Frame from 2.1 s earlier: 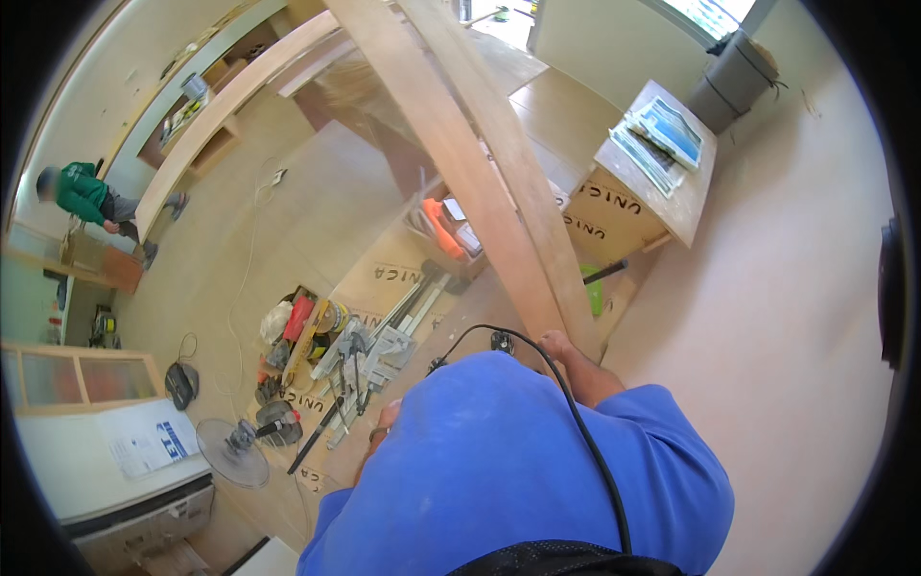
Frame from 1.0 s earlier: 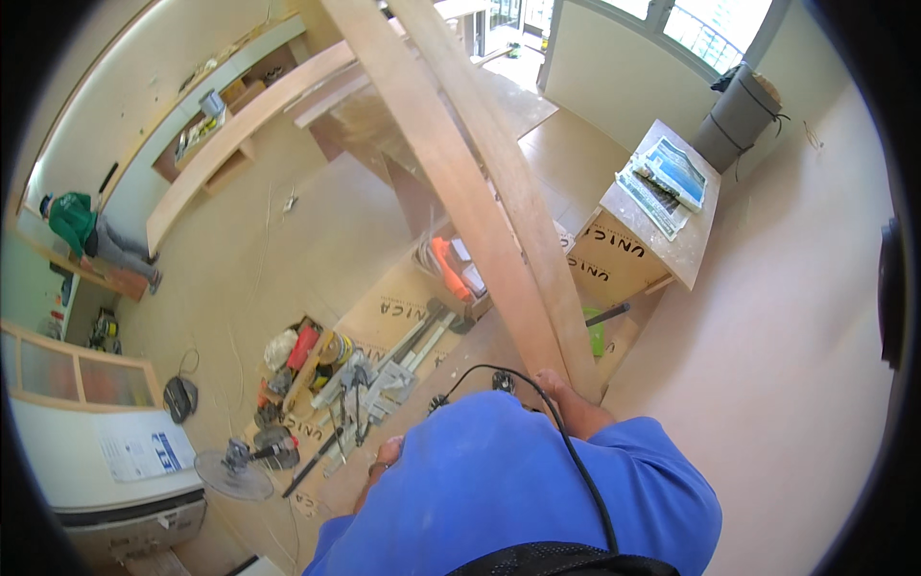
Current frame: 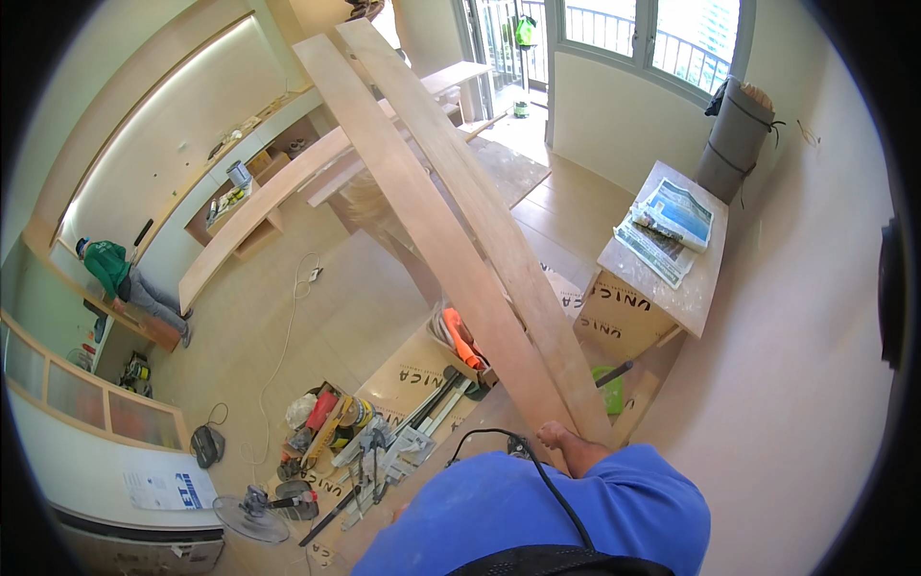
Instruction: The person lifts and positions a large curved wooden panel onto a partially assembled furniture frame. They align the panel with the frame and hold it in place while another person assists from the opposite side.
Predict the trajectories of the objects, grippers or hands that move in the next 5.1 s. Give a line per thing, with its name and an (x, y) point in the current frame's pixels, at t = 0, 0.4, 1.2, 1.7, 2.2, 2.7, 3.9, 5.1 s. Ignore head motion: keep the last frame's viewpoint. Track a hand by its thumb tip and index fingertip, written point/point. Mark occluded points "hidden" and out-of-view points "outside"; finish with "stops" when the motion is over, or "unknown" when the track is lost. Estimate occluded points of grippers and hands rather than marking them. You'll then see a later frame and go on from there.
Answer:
green dustpan with long black handle: (610, 389) (610, 389) (610, 389) (610, 389) (610, 389) (610, 389) (610, 380) (422, 468)
left hand: (414, 495)/(417, 495) (419, 492)/(422, 492) (415, 500)/(417, 500) (402, 481)/(403, 478) (389, 484)/(393, 485) (401, 493)/(402, 494) (438, 534)/(440, 536) (419, 476)/(418, 463)
right hand: (538, 440)/(540, 443) (543, 435)/(545, 440) (543, 428)/(546, 432) (559, 480)/(561, 481) (536, 494)/(534, 495) (591, 452)/(593, 450) (650, 367)/(654, 368) (403, 477)/(410, 463)

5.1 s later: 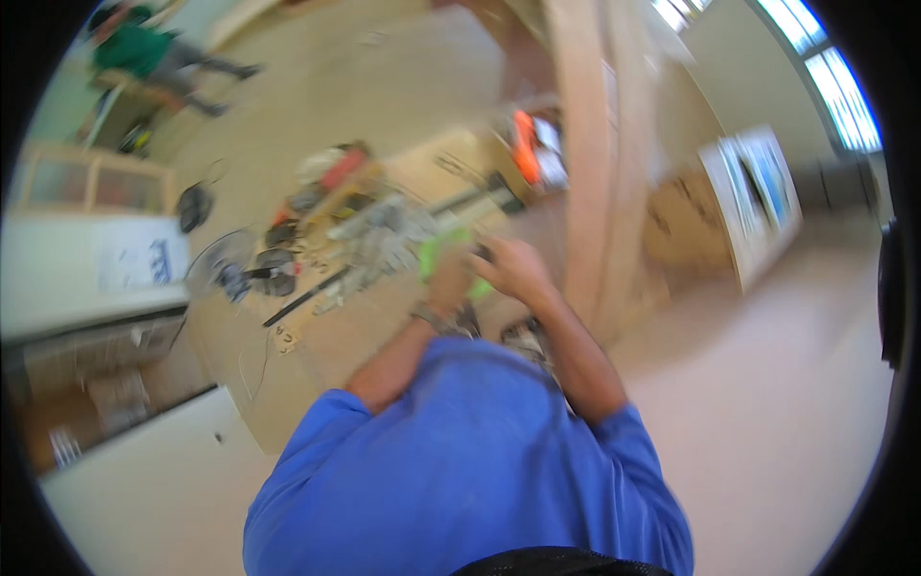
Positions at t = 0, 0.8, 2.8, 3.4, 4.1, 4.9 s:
green dustpan with long black handle: (453, 262) (432, 288) (591, 127) (797, 134) (830, 143) (821, 181)
left hand: (471, 269)/(477, 251) (404, 305)/(396, 298) (574, 90)/(565, 82) unknown
right hand: (473, 261)/(482, 247) (603, 413)/(599, 414) (731, 295)/(730, 294) (737, 243)/(747, 236) (738, 246)/(742, 239) (736, 258)/(738, 251)

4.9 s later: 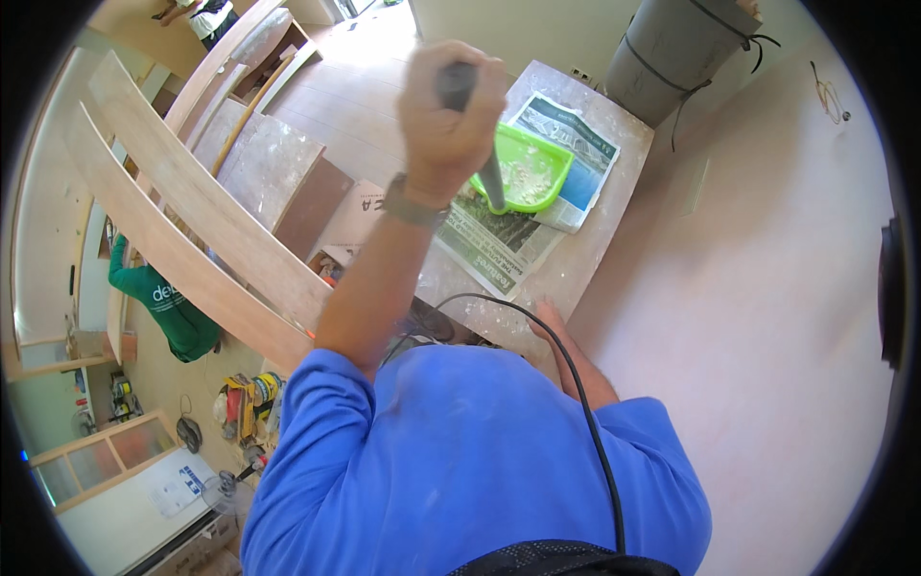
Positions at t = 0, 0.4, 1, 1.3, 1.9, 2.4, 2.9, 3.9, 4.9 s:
green dustpan with long black handle: (521, 173) (535, 183) (528, 172) (528, 190) stops
left hand: (493, 74)/(476, 60) (555, 107)/(543, 95) (492, 177)/(498, 141) (399, 237)/(400, 229) (334, 168)/(337, 160) (338, 146)/(334, 151) (336, 152)/(333, 158) (339, 155)/(337, 159) (351, 109)/(354, 117)
right hand: (530, 315)/(538, 297) (532, 312)/(545, 298) (517, 325)/(531, 323) (496, 319)/(510, 313) (476, 323)/(494, 321) (418, 291)/(425, 294) (412, 267)/(422, 272) (469, 193)/(475, 197) (462, 67)/(466, 68)

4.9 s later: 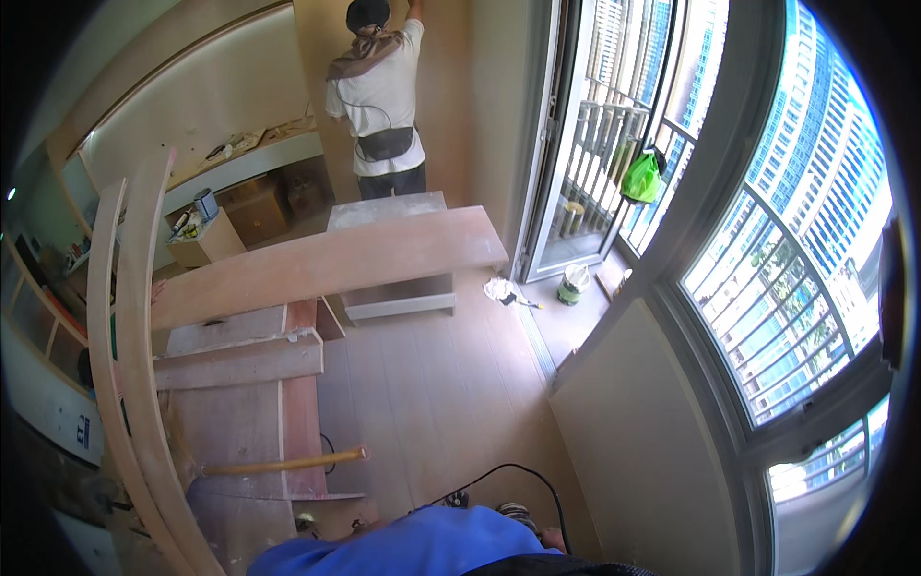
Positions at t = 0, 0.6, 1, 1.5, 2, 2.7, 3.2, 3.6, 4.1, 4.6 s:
long wide plywood panel: (331, 264) (331, 264) (331, 264) (331, 264) (345, 256) (325, 255) (348, 274) stops
left hand: (394, 510)/(393, 514) (448, 461)/(446, 464) (457, 368)/(460, 377) (471, 282)/(471, 296) (462, 279)/(464, 280) (487, 274)/(486, 280) (481, 268)/(482, 273) (475, 258)/(476, 264) (458, 243)/(460, 254) (446, 215)/(449, 220)
right hand: (535, 542)/(538, 540) (555, 383)/(554, 388) (544, 313)/(543, 319) (493, 215)/(493, 211) (457, 222)/(463, 233) (395, 231)/(397, 239) (444, 203)/(445, 206) (428, 203)/(428, 206) (398, 202)/(400, 204) (380, 215)/(382, 219)

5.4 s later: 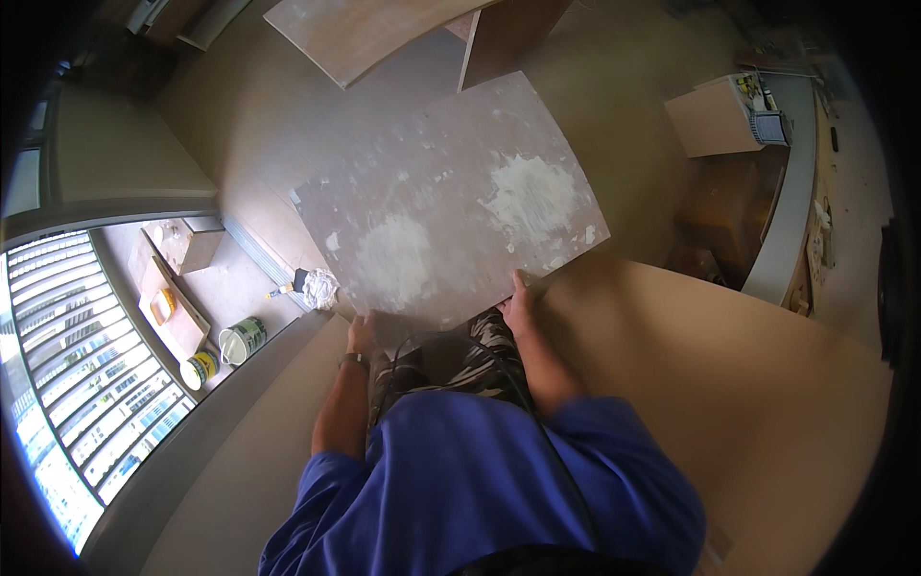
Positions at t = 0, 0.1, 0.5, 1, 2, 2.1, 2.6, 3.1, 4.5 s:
long wide plywood panel: (367, 22) (367, 22) (367, 22) (367, 22) (367, 22) (367, 22) outside outside outside
small cabinet with plaster-stained top: (449, 209) (454, 207) (491, 189) (557, 170) (658, 131) stops
left hand: (372, 313)/(371, 312) (378, 313)/(378, 315) (433, 312)/(425, 305) (496, 265)/(493, 267) (452, 218)/(456, 220) (370, 214)/(378, 221) (306, 101)/(318, 98) (315, 90)/(320, 99) (397, 69)/(395, 74)
right hand: (516, 271)/(507, 271) (522, 269)/(513, 270) (564, 247)/(554, 251) (631, 222)/(618, 225) (600, 245)/(604, 238) (582, 237)/(582, 232) (514, 36)/(508, 49) (461, 17)/(451, 34) (517, 21)/(510, 35)

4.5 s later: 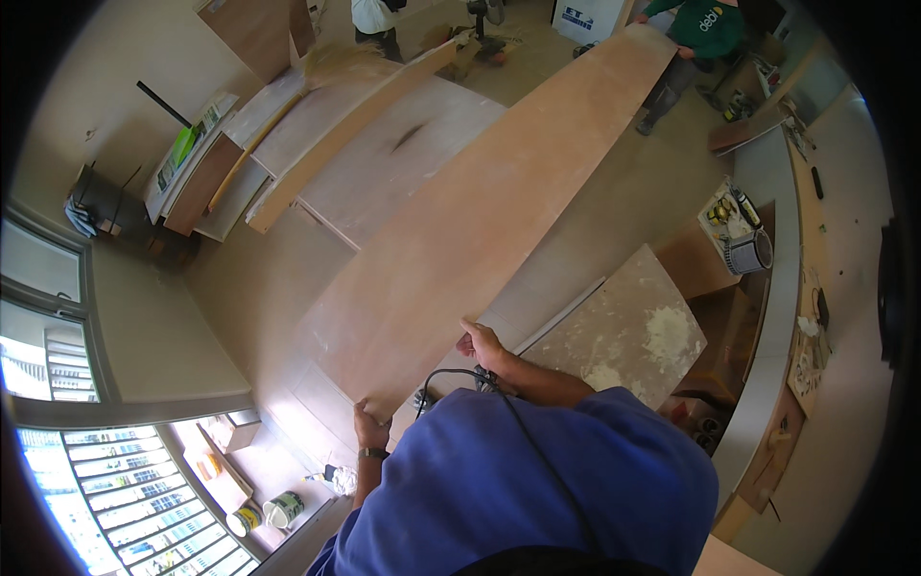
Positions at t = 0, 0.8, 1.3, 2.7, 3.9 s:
long wide plywood panel: (504, 202) (518, 189) (521, 182) (537, 157) (538, 143)
left hand: (370, 403)/(371, 395) (444, 336)/(454, 338) (389, 469)/(387, 462) (390, 405)/(393, 403) (388, 399)/(384, 399)
right hand: (463, 320)/(460, 333) (497, 290)/(493, 291) (510, 272)/(505, 277) (511, 289)/(502, 288) (511, 292)/(508, 297)

